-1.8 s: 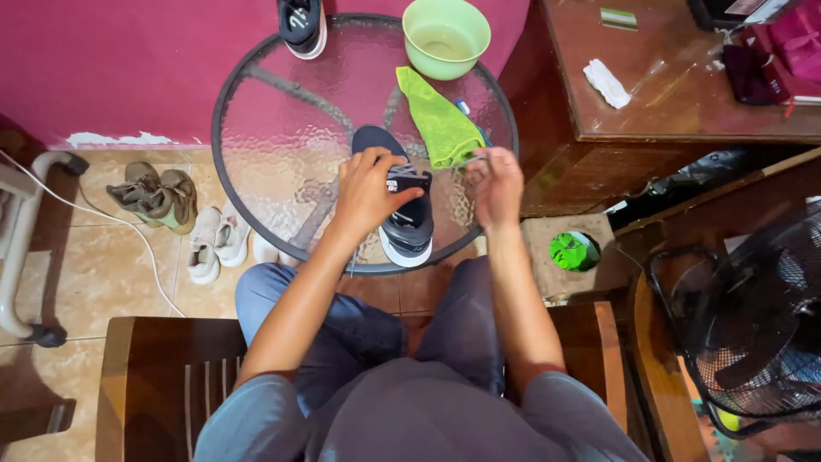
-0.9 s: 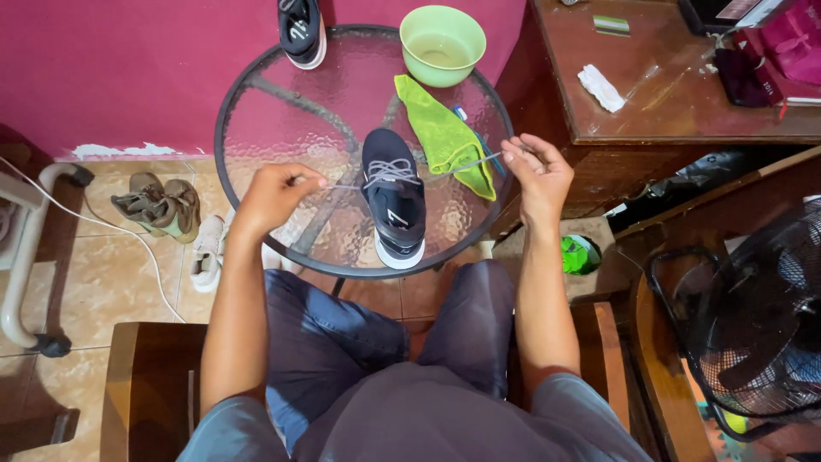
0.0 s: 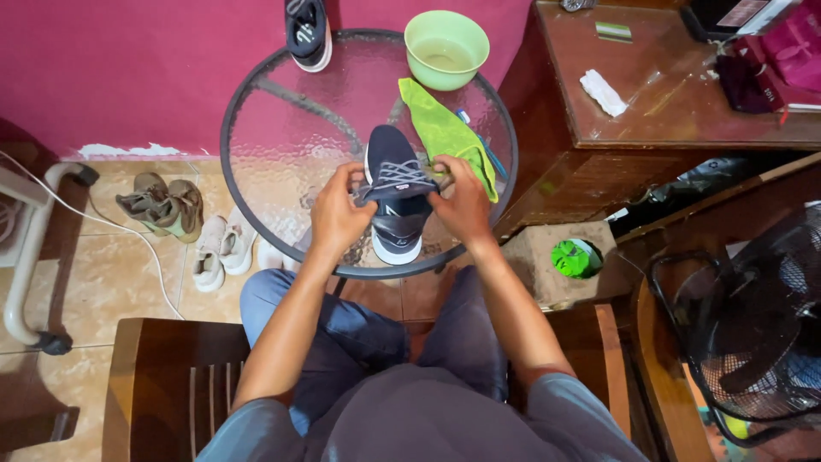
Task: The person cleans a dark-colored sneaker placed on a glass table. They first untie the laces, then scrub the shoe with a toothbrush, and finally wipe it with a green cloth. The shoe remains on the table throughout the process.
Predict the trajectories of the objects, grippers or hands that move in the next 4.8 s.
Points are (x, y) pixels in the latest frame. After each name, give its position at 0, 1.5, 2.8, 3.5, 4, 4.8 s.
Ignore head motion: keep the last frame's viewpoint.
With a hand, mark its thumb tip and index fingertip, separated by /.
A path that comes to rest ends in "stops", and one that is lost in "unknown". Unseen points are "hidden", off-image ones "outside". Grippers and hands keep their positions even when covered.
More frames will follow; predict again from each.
left hand: (374, 205)/(364, 167) (368, 167)/(370, 160) (385, 189)/(372, 165) (368, 180)/(366, 173) (308, 173)/(307, 161) (409, 157)/(422, 154)
right hand: (431, 195)/(433, 159) (405, 194)/(408, 173) (414, 170)/(413, 167) (420, 192)/(418, 177) (469, 169)/(469, 163) (405, 135)/(398, 127)

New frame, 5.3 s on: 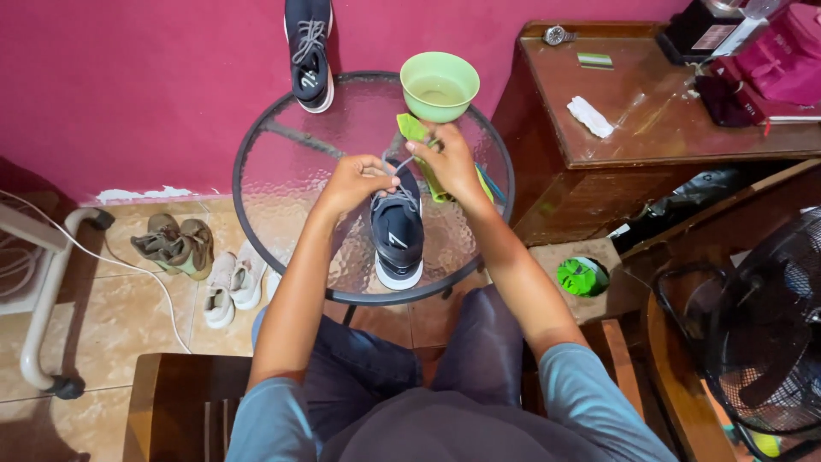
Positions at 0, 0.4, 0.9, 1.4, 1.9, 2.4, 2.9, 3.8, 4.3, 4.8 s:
left hand: (398, 183)/(395, 170) (399, 179)/(391, 172) (392, 173)/(393, 179) (381, 177)/(383, 182) (379, 180)/(384, 169) (391, 182)/(398, 171) (392, 194)/(392, 196) (398, 189)/(404, 172) (399, 185)/(401, 177) (400, 189)/(398, 179)
right hand: (404, 148)/(418, 139) (401, 189)/(396, 173) (398, 186)/(398, 173) (428, 176)/(426, 179) (422, 185)/(428, 179) (418, 205)/(413, 193) (419, 203)/(417, 197) (396, 198)/(385, 202) (402, 189)/(400, 190) (414, 203)/(403, 195)

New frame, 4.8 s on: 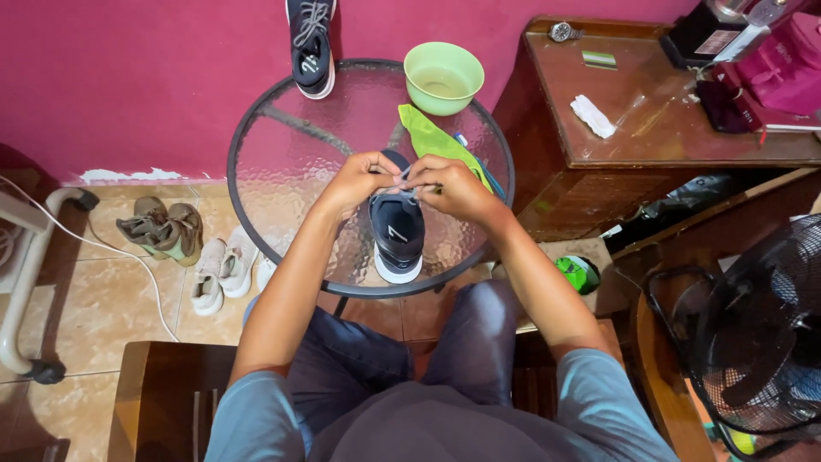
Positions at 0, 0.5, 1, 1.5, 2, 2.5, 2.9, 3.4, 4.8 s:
left hand: (402, 180)/(400, 170) (403, 188)/(402, 176) (402, 190)/(393, 173) (390, 179)/(384, 168) (389, 181)/(396, 176) (393, 184)/(401, 182) (393, 184)/(399, 178) (390, 193)/(394, 180) (386, 175)/(382, 176)
right hand: (416, 195)/(406, 186) (408, 183)/(410, 171) (400, 191)/(398, 155) (394, 185)/(397, 172) (401, 179)/(396, 176) (408, 183)/(406, 183) (403, 188)/(401, 186) (399, 187)/(404, 183) (399, 192)/(389, 183)

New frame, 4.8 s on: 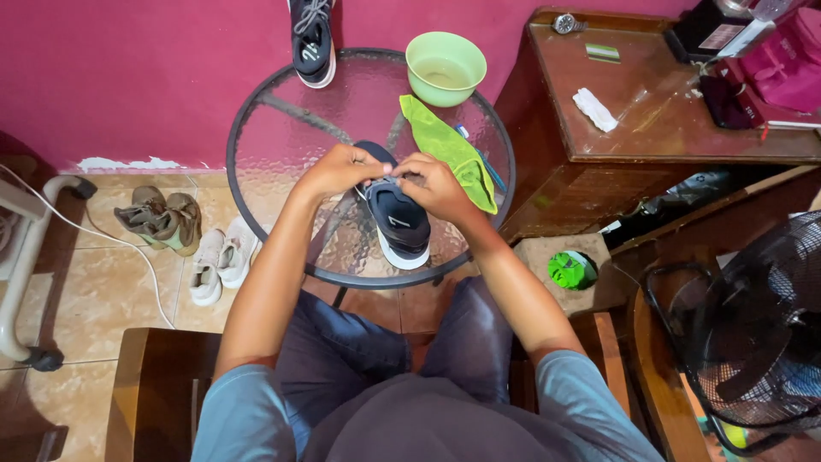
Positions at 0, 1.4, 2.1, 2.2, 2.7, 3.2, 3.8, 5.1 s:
navy sneaker with white sole and grey laces: (395, 207) (394, 195) (373, 182) (367, 182) (344, 166) (334, 163) (333, 160) (348, 164)
blue toothbrush: (486, 160) (486, 160) (468, 145) (470, 149) (484, 138) (440, 162) (407, 180) (427, 177)
left hand: (387, 167)/(383, 168) (379, 193)/(371, 161) (368, 233)/(307, 172) (351, 217)/(292, 167) (313, 176)/(282, 158) (297, 165)/(264, 145) (288, 163)/(266, 140) (299, 167)/(277, 143)
right hand: (401, 185)/(391, 175) (410, 196)/(418, 183) (475, 168)/(475, 160) (494, 162)/(493, 151) (502, 165)/(502, 160) (456, 194)/(452, 190) (427, 201)/(426, 199) (432, 201)/(433, 202)

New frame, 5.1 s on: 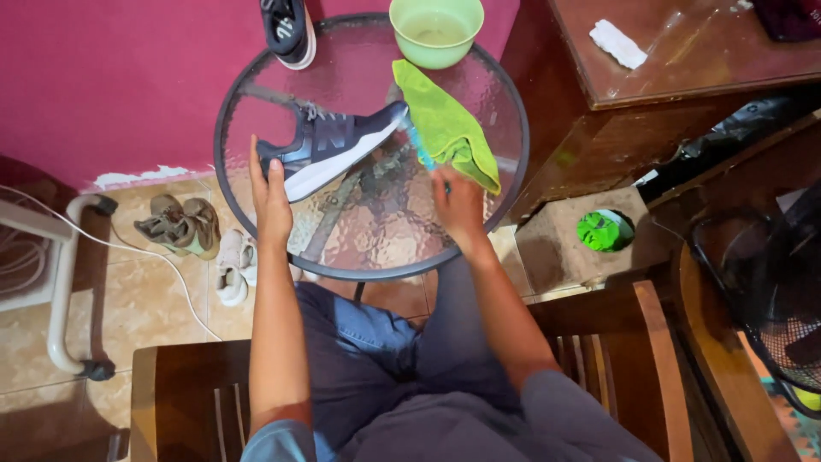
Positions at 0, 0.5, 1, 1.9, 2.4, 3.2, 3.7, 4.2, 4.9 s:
blue toothbrush: (422, 149) (398, 154) (371, 187) (385, 173) (364, 164) (377, 135) (381, 136) (398, 143) (400, 187)
left hand: (275, 158)/(251, 134) (277, 160)/(250, 137) (284, 167)/(266, 144) (286, 168)/(271, 145) (288, 168)/(272, 141) (274, 164)/(275, 145) (273, 163)/(273, 144) (272, 162)/(274, 144) (280, 169)/(279, 150)
right hand: (431, 175)/(432, 175) (417, 188)/(422, 190) (399, 211)/(398, 212) (425, 167)/(424, 161) (373, 159)/(384, 152) (395, 144)/(413, 150) (397, 147)/(414, 152) (420, 152)/(428, 156) (419, 184)/(436, 178)

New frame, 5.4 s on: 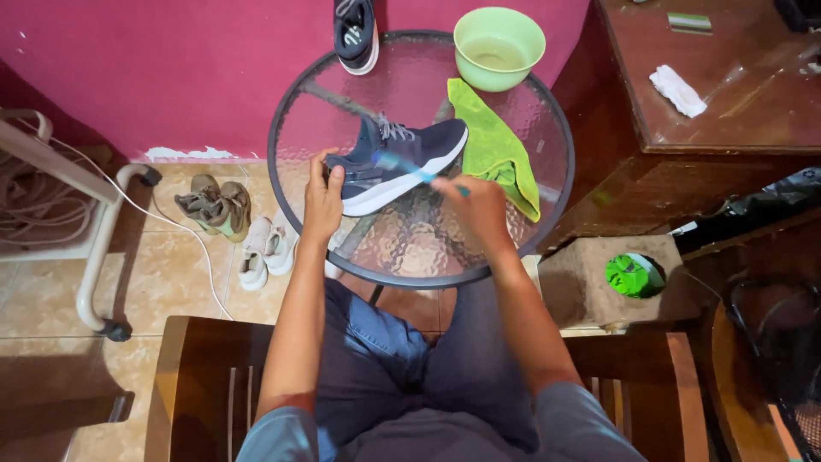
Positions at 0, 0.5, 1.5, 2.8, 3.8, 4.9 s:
navy sneaker with white sole and grey laces: (396, 163) (371, 159) (378, 159) (389, 150) (385, 169) (381, 133)
blue toothbrush: (418, 173) (448, 167) (484, 156) (472, 149) (466, 149) (477, 147)
left hand: (335, 167)/(336, 151) (335, 175)/(319, 171) (339, 454)/outside (362, 203)/(349, 140) (337, 169)/(334, 159) (340, 185)/(320, 172)
right hand: (432, 186)/(444, 194) (464, 187)/(468, 200) (496, 186)/(492, 209) (486, 182)/(478, 197) (482, 186)/(475, 189) (487, 185)/(489, 168)

